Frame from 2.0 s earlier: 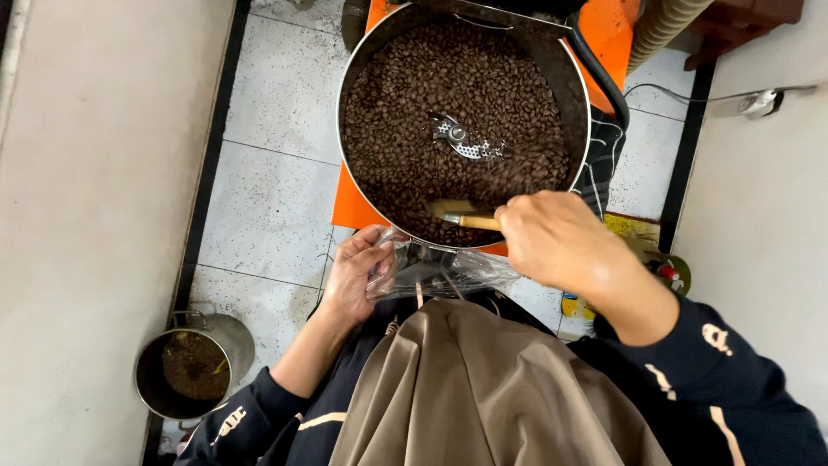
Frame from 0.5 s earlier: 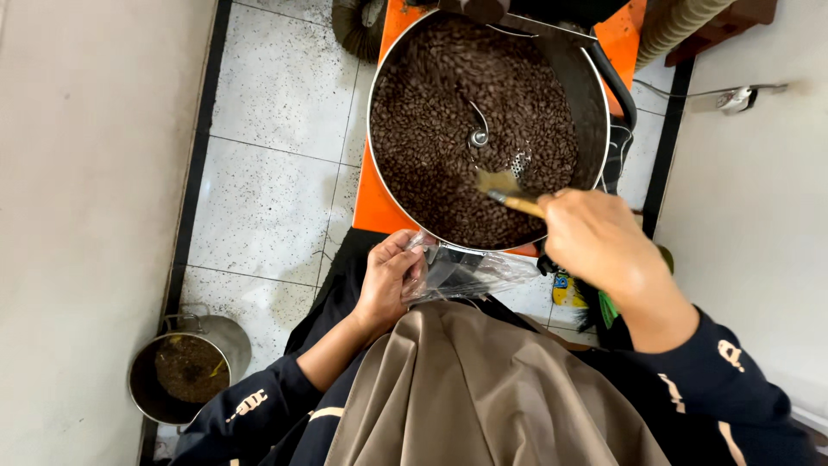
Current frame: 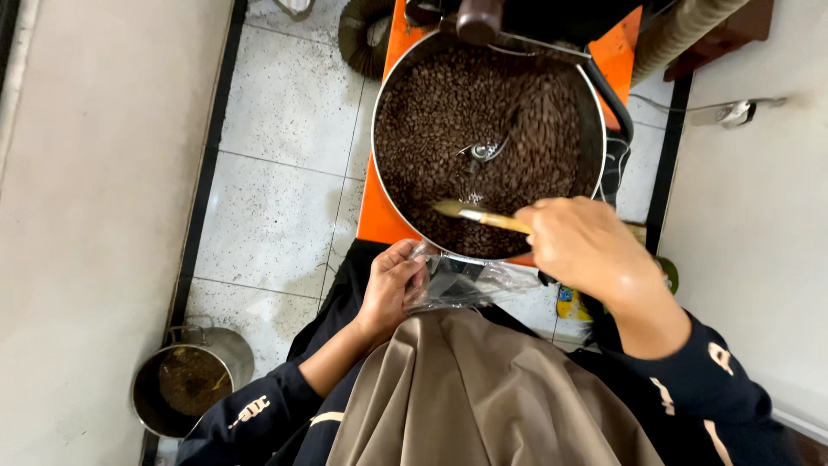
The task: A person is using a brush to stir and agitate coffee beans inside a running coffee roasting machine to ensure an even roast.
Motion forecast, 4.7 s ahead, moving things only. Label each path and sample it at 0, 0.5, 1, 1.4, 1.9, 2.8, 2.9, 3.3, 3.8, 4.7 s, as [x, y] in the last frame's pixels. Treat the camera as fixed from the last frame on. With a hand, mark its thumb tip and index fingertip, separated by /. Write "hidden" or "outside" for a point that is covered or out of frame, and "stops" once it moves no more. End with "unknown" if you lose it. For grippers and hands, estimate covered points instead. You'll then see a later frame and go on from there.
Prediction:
wooden-handled paintbrush: [484, 217] [453, 185] [525, 94] [541, 175] [493, 224] [437, 156] [447, 127] [548, 115] [510, 215] [492, 225]
right hand: [544, 226]/[532, 225] [505, 198]/[477, 184] [563, 115]/[550, 110] [590, 206]/[586, 212] [546, 241]/[533, 246] [481, 160]/[458, 156] [489, 136]/[468, 134] [589, 133]/[582, 135] [557, 241]/[548, 246] [548, 233]/[531, 226]

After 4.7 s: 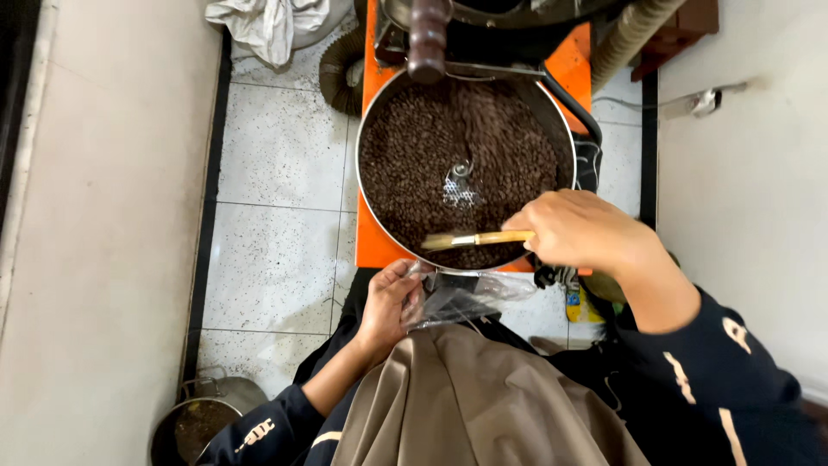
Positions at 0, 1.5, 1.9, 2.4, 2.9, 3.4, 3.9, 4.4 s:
wooden-handled paintbrush: [476, 238] [479, 238] [480, 236] [438, 214] [495, 116] [522, 186] [482, 239] [477, 244]
right hand: [528, 238]/[512, 234] [522, 241]/[512, 241] [527, 237]/[516, 234] [489, 202]/[451, 193] [533, 132]/[528, 130] [574, 199]/[560, 204] [517, 247]/[524, 256] [525, 246]/[521, 248]

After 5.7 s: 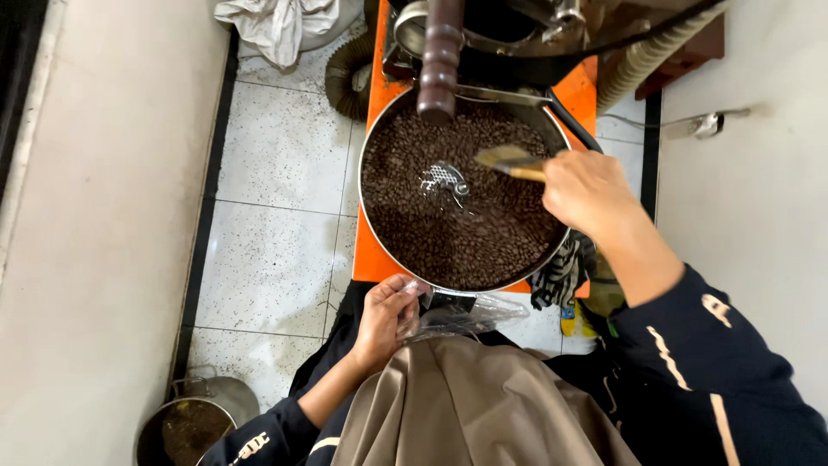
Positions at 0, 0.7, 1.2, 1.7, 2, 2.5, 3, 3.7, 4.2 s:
wooden-handled paintbrush: [517, 166] [481, 254] [476, 267] [430, 195] [492, 131] [523, 212] [484, 264] [463, 238] [472, 136]
right hand: [558, 177]/[555, 186] [527, 266]/[535, 281] [525, 271]/[523, 278] [475, 197]/[451, 191] [535, 155]/[526, 148] [574, 232]/[575, 240] [522, 270]/[513, 268] [515, 259]/[492, 249] [512, 156]/[497, 142]

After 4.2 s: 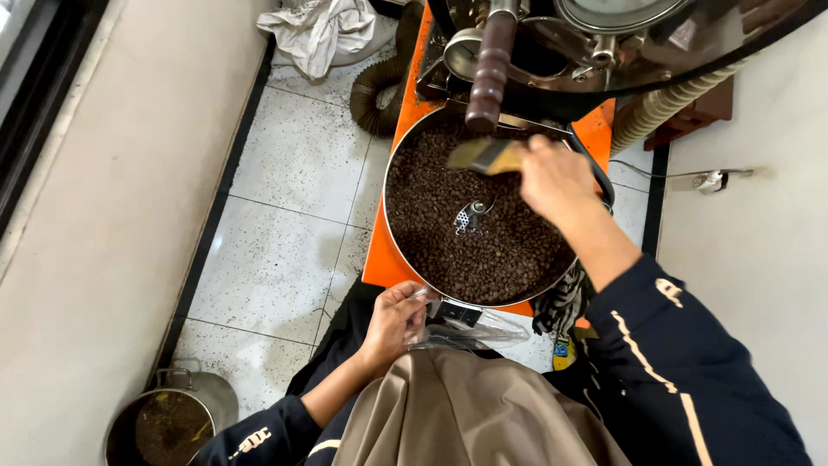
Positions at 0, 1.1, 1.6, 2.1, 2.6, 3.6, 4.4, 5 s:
wooden-handled paintbrush: [494, 157] [497, 261] [478, 255] [524, 156] [517, 255] [485, 254] [544, 193] [503, 274]
right hand: [530, 180]/[517, 166] [539, 276]/[537, 282] [528, 266]/[509, 260] [562, 176]/[557, 177] [565, 271]/[563, 281] [540, 277]/[521, 260] [579, 213]/[578, 219] [561, 285]/[541, 283]

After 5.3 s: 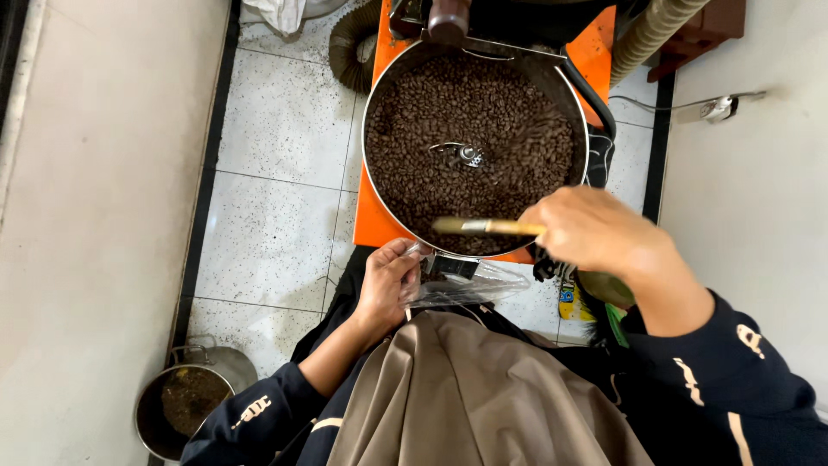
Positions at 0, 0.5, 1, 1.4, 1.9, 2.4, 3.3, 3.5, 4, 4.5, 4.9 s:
wooden-handled paintbrush: [486, 227] [476, 227] [431, 138] [524, 118] [489, 217] [482, 224] [450, 108] [501, 100] [502, 208] [480, 225] [468, 199]
right hand: [550, 224]/[536, 232] [528, 226]/[528, 236] [482, 148]/[447, 127] [560, 137]/[560, 135] [539, 223]/[538, 230] [537, 223]/[541, 233] [495, 120]/[469, 106] [545, 120]/[530, 110] [561, 222]/[549, 233] [530, 227]/[522, 229] [530, 210]/[502, 203]

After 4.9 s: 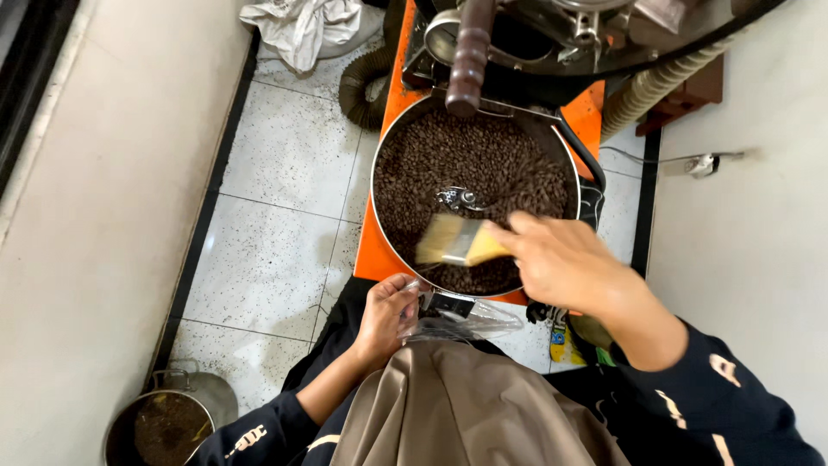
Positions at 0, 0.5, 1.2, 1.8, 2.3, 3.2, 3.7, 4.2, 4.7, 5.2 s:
wooden-handled paintbrush: [466, 242] [476, 147] [487, 259] [477, 268] [427, 200] [497, 257] [486, 270] [446, 242] [495, 145] [532, 214]
right hand: [524, 256]/[498, 247] [515, 160]/[502, 157] [539, 272]/[528, 276] [529, 273]/[511, 268] [480, 205]/[442, 191] [543, 273]/[529, 269] [539, 271]/[517, 265] [502, 238]/[465, 226] [536, 169]/[528, 159] [583, 234]/[574, 237]

